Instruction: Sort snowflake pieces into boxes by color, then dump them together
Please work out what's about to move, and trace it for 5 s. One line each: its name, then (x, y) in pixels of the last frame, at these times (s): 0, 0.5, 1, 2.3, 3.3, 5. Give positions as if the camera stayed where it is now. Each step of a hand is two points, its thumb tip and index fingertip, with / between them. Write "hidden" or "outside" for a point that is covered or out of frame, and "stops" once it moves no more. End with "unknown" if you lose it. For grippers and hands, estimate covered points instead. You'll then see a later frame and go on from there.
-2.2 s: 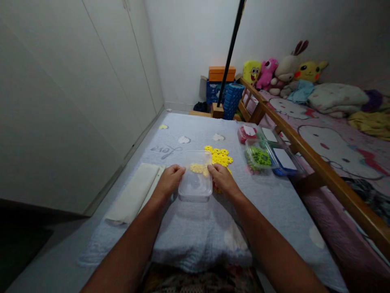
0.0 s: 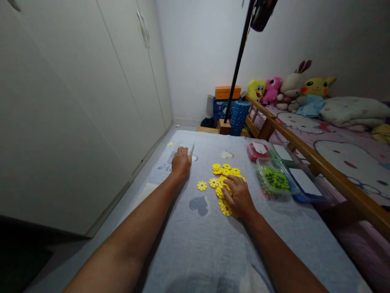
clear empty lidded box: (183, 151) (183, 137) stops
yellow snowflake pieces: (224, 184) (224, 186) (224, 186) (231, 189) (229, 198) (229, 198)
clear plastic tub: (275, 181) (275, 181) (275, 181) (275, 181) (243, 180) (222, 190)
clear plastic lid: (276, 175) (276, 175) (276, 175) (276, 175) (244, 174) (222, 187)
light green snowflake pieces: (276, 180) (276, 180) (276, 180) (276, 180) (243, 178) (220, 189)
left hand: (190, 155)/(188, 150) (190, 151)/(188, 142) (192, 149)/(189, 138) (221, 174)/(218, 166) (235, 184)/(230, 181) (211, 193)/(204, 178)
right hand: (224, 188)/(222, 183) (226, 186)/(223, 182) (226, 186)/(223, 183) (242, 179)/(239, 176) (238, 184)/(237, 186) (230, 167)/(227, 164)

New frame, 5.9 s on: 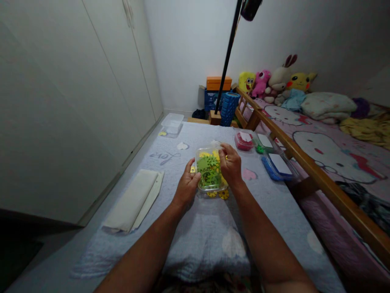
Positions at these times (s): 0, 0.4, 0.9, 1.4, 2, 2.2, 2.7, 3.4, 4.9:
clear plastic tub: (211, 172) (210, 171) (210, 171) (209, 172) (207, 172) (205, 171) (202, 172) (191, 161) (193, 139)
clear plastic lid: (211, 168) (210, 166) (210, 167) (209, 169) (210, 163) (213, 161) (229, 164) (231, 168) (236, 165)
light green snowflake pieces: (209, 172) (209, 170) (208, 170) (209, 171) (207, 171) (205, 170) (202, 172) (192, 163) (208, 165)
left hand: (202, 173)/(194, 159) (202, 171)/(194, 159) (202, 172)/(195, 159) (203, 172)/(196, 160) (197, 168)/(194, 159) (197, 168)/(192, 158) (193, 170)/(188, 160) (185, 164)/(187, 152) (191, 152)/(197, 145)
right hand: (221, 150)/(217, 147) (221, 149)/(218, 144) (218, 155)/(219, 146) (222, 162)/(222, 163) (224, 162)/(225, 160) (225, 162)/(226, 160) (241, 160)/(241, 158) (241, 169)/(240, 159) (246, 166)/(248, 157)

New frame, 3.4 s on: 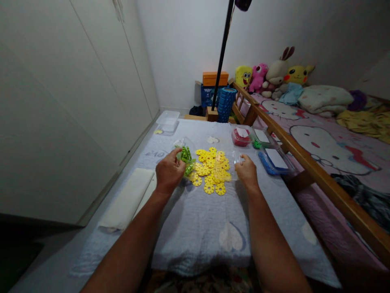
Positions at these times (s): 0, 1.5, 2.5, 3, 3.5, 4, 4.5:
clear plastic tub: (186, 159) (187, 136) (199, 163) (207, 167) stops
clear plastic lid: (227, 164) (232, 161) (238, 155) (209, 163) (207, 163) stops
light green snowflake pieces: (186, 160) (203, 162) stops
left hand: (180, 162)/(182, 150) (186, 150)/(192, 142) (190, 164)/(184, 157) (199, 168)/(195, 164) (200, 171)/(196, 169) (201, 173)/(194, 168) (198, 172)/(193, 168)
right hand: (237, 165)/(237, 155) (242, 161)/(244, 153) (245, 159)/(246, 151) (221, 162)/(220, 157) (218, 163)/(216, 159) (216, 164)/(217, 158) (214, 162)/(214, 157)

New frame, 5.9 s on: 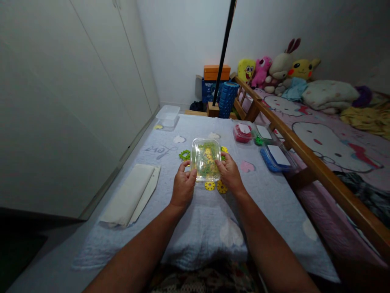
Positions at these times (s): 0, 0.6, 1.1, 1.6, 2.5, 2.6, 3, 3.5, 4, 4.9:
clear plastic tub: (206, 161) (210, 171) (205, 177) (206, 179) (203, 159) (202, 158) (184, 138) (166, 111) (165, 112) (167, 108)
clear plastic lid: (206, 159) (210, 169) (205, 175) (206, 177) (203, 157) (202, 156) (184, 135) (166, 106) (165, 107) (167, 105)
left hand: (199, 168)/(193, 163) (197, 163)/(194, 166) (196, 152)/(194, 158) (196, 154)/(193, 159) (191, 165)/(185, 167) (190, 163)/(183, 164) (172, 143)/(167, 144) (155, 113)/(151, 114) (153, 107)/(149, 110) (160, 109)/(157, 114)

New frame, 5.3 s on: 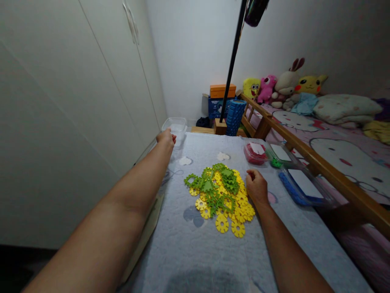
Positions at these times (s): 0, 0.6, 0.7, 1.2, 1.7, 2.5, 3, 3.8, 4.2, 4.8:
yellow snowflake pieces: (226, 203) (226, 203) (226, 203) (226, 203) (226, 203) (228, 207) (226, 212) (241, 246) stops
light green snowflake pieces: (213, 186) (213, 186) (213, 186) (213, 186) (213, 186) (215, 186) (220, 192) (238, 229) stops
clear plastic tub: (303, 189) (303, 189) (303, 189) (303, 189) (305, 190) (262, 194) (257, 193) (242, 195) (227, 197) (225, 197)
clear lid with white label: (305, 183) (305, 183) (305, 183) (305, 183) (307, 184) (261, 186) (257, 188) (243, 192) (228, 193) (224, 193)
blue snowflake pieces: (300, 191) (300, 191) (300, 191) (300, 191) (303, 193) (259, 194) (254, 197) (240, 202) (222, 204) (221, 205)
left hand: (171, 128)/(170, 131) (170, 128)/(169, 131) (170, 128)/(168, 131) (196, 153)/(194, 155) (218, 206)/(211, 187) (225, 214)/(219, 192) (254, 226)/(245, 198) (233, 211)/(225, 189) (216, 211)/(210, 189) (215, 214)/(205, 185)
right hand: (247, 175)/(246, 173) (247, 176)/(245, 173) (247, 176)/(245, 173) (248, 175)/(245, 172) (287, 179)/(288, 173) (251, 196)/(246, 189) (265, 173)/(263, 175) (254, 175)/(257, 173) (239, 183)/(240, 172) (234, 192)/(236, 164)

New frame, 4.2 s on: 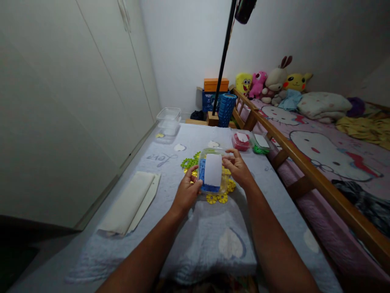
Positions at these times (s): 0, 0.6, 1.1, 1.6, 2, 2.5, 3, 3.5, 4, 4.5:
clear plastic tub: (213, 173) (211, 172) (210, 174) (203, 171) (196, 166) (199, 155) (206, 146) (197, 138) (202, 161) (208, 168)
clear lid with white label: (213, 169) (211, 169) (212, 167) (228, 159) (229, 160) (228, 158) (233, 159) (238, 155) (220, 159) (209, 165)
blue snowflake pieces: (208, 176) (207, 176) (208, 177) (203, 172) (195, 168) (200, 163) (208, 171) stops
left hand: (203, 181)/(199, 167) (203, 183)/(196, 164) (205, 182)/(199, 173) (199, 176)/(190, 169) (185, 169)/(185, 159) (192, 161)/(196, 150) (201, 156)/(206, 151) (186, 150)/(192, 140) (192, 164)/(188, 158) (198, 170)/(195, 166)
right hand: (222, 161)/(224, 153) (218, 167)/(221, 147) (224, 162)/(224, 157) (238, 160)/(240, 156) (238, 163)/(242, 158) (234, 162)/(237, 159) (240, 160)/(242, 159) (245, 158)/(248, 158) (231, 160)/(230, 160) unknown

